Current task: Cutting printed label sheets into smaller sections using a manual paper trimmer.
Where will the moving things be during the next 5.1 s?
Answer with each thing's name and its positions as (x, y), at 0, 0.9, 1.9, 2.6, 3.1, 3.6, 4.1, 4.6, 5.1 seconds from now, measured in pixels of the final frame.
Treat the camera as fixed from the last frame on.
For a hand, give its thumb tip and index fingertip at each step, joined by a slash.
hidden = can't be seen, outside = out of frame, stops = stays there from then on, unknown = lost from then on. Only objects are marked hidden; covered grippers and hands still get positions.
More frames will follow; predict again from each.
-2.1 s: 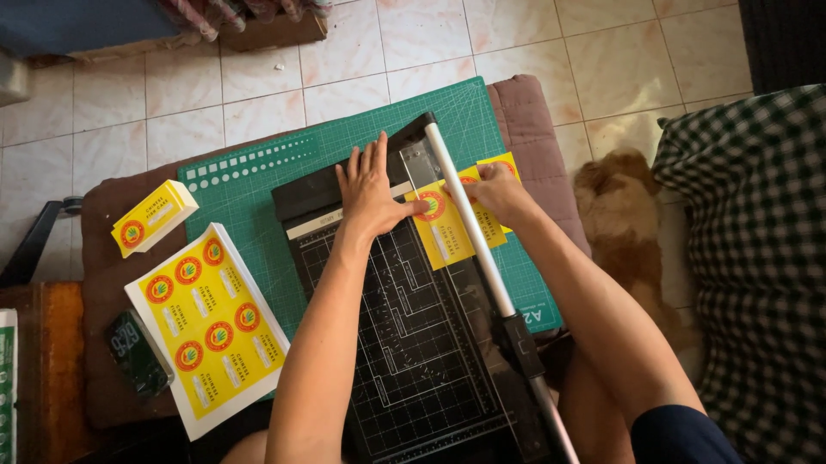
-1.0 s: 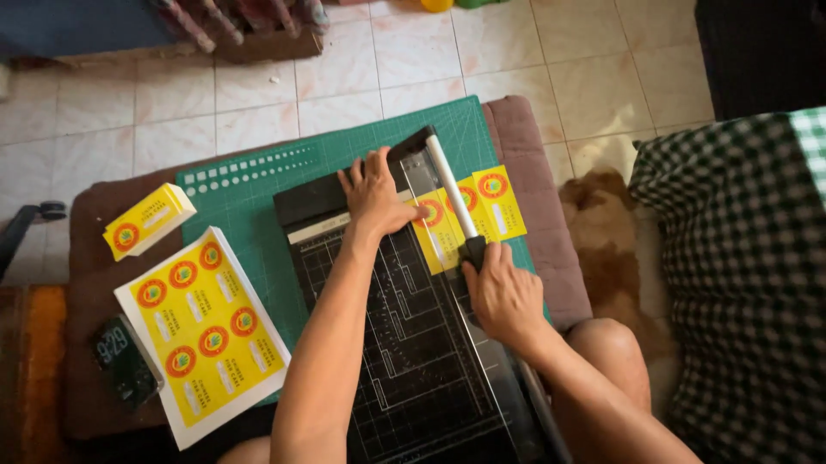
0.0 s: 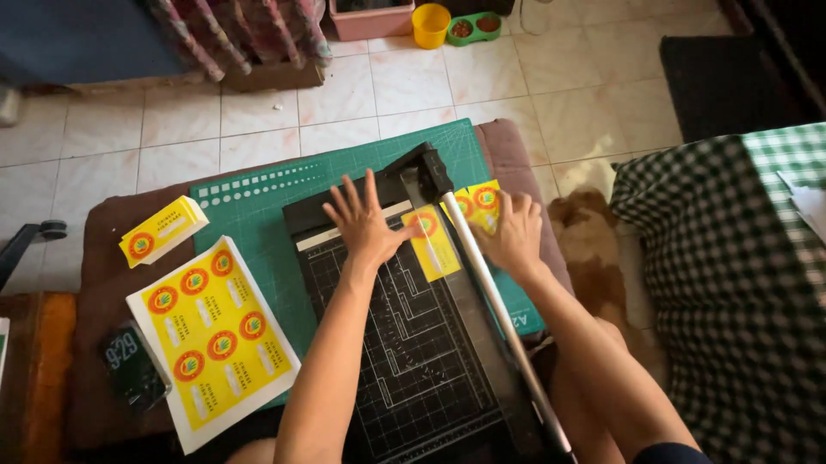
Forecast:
yellow label strip: (431, 242) (389, 353) (384, 403) (132, 239) (157, 229) hidden hidden hidden hidden
cut yellow label piece: (488, 206) (387, 353) hidden hidden hidden hidden hidden hidden hidden
thick stack of cut yellow labels: (161, 231) (161, 231) (161, 231) (161, 231) (161, 231) (166, 229) (168, 234) (375, 342) (380, 355)
left hand: (434, 229)/(367, 172) (373, 344)/(349, 316) (374, 414)/(327, 391) (102, 264)/(80, 252) (146, 240)/(113, 247) (150, 235)/(131, 248) (158, 241)/(134, 230) (377, 367)/(349, 347) (383, 376)/(328, 347)
right hand: (471, 229)/(500, 194) (411, 354)/(410, 355) (417, 396)/(405, 376) (373, 358)/(367, 329) (369, 358)/(365, 328) (370, 358)/(368, 328) (369, 358)/(367, 327) (390, 358)/(402, 308) (396, 377)/(416, 316)

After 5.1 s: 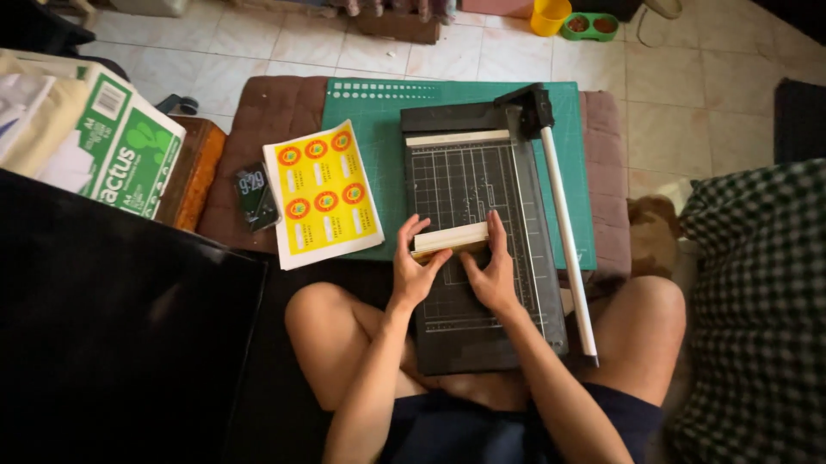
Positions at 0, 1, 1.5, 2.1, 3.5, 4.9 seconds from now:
left hand: (452, 251)/(416, 215) (452, 258)/(440, 236) (448, 258)/(423, 227) (448, 242)/(422, 208) (468, 256)/(438, 214) (443, 258)/(434, 234)
right hand: (462, 256)/(495, 209) (442, 284)/(412, 248) (486, 226)/(482, 205) (438, 238)/(465, 186) (414, 272)/(440, 211) (445, 272)/(441, 223)

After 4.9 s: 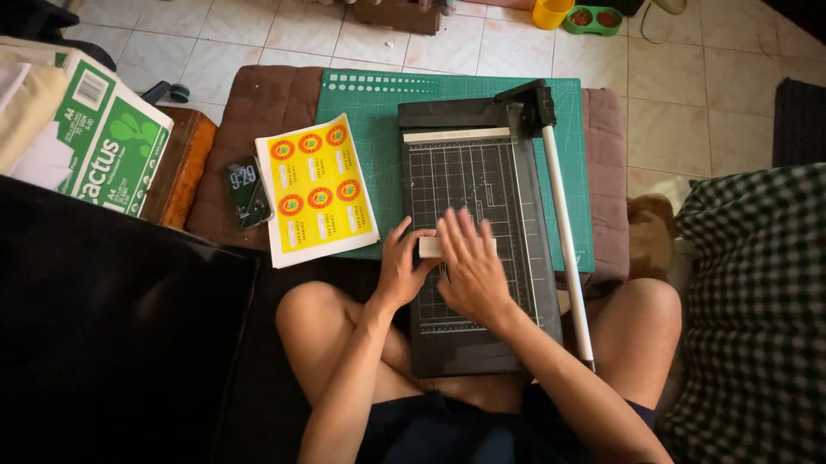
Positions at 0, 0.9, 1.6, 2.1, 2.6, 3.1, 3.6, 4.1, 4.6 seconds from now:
thick stack of cut yellow labels: (449, 246) (452, 247) (458, 249) (336, 81) (357, 93) stops
pile of uncut yellow label sheets: (316, 191) (316, 191) (316, 191) (316, 191) (316, 191) (319, 189) (330, 191) (353, 200) (354, 200)
left hand: (442, 258)/(433, 233) (443, 261)/(435, 231) (448, 258)/(431, 239) (325, 82)/(312, 104) (344, 89)/(308, 78) (310, 234)/(277, 220) (307, 237)/(280, 229) (286, 230)/(258, 221) (268, 184)/(201, 169)
right hand: (444, 272)/(441, 222) (429, 286)/(427, 237) (471, 260)/(487, 228) (454, 226)/(457, 210) (457, 223)/(458, 205) (357, 205)/(376, 176) (365, 198)/(377, 186) (389, 213)/(411, 194) (395, 295)/(397, 270)

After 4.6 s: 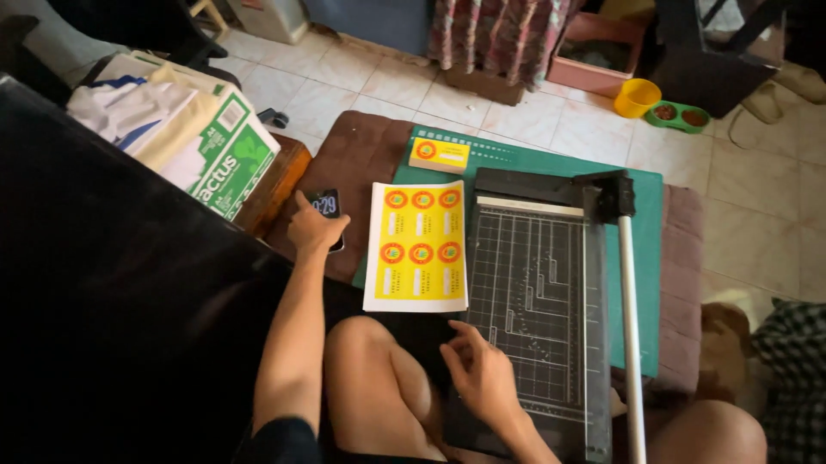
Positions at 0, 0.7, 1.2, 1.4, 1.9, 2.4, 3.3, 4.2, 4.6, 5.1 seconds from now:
thick stack of cut yellow labels: (439, 155) (439, 155) (439, 155) (439, 155) (439, 155) (439, 154) (474, 246) (472, 246) (487, 261) (493, 267)
black smartphone: (327, 218) (516, 348) (494, 304) (499, 310) (508, 348) (511, 354) (519, 366) (537, 336) (537, 337) (534, 324)
left hand: (347, 217)/(295, 193) (402, 274)/(378, 256) (466, 296)/(477, 284) (467, 284)/(472, 271) (437, 147)/(445, 121) (438, 161)/(435, 147) (472, 248)/(465, 236) (442, 266)/(468, 229) (460, 290)/(473, 253) (474, 294)/(487, 254)
right hand: (445, 350)/(451, 325) (545, 339)/(499, 330) (529, 304)/(491, 286) (531, 323)/(500, 296) (553, 349)/(506, 330) unknown

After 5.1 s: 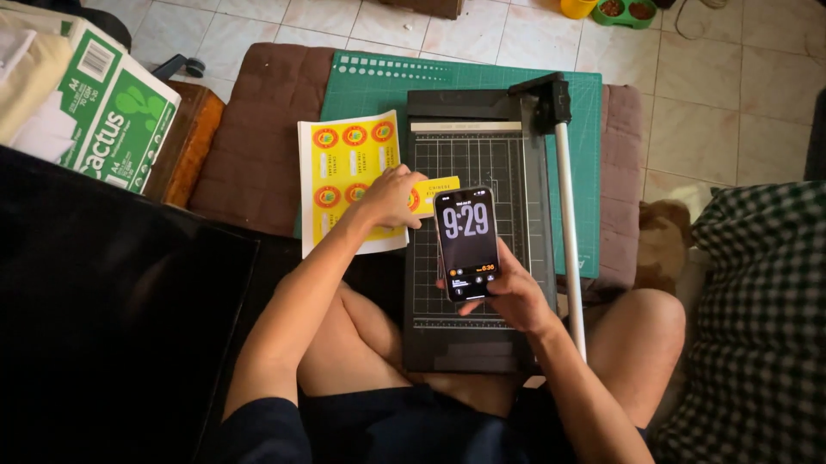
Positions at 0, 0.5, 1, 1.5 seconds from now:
thick stack of cut yellow labels: (431, 195) (393, 205) stops
black smartphone: (467, 245) (447, 236) (437, 238) (437, 243)
left hand: (414, 225)/(423, 181) (396, 216)/(398, 190) (410, 259)/(410, 227) (408, 264)/(409, 230)
right hand: (489, 288)/(466, 228) (457, 273)/(446, 221) (474, 294)/(439, 216) (453, 286)/(438, 226)

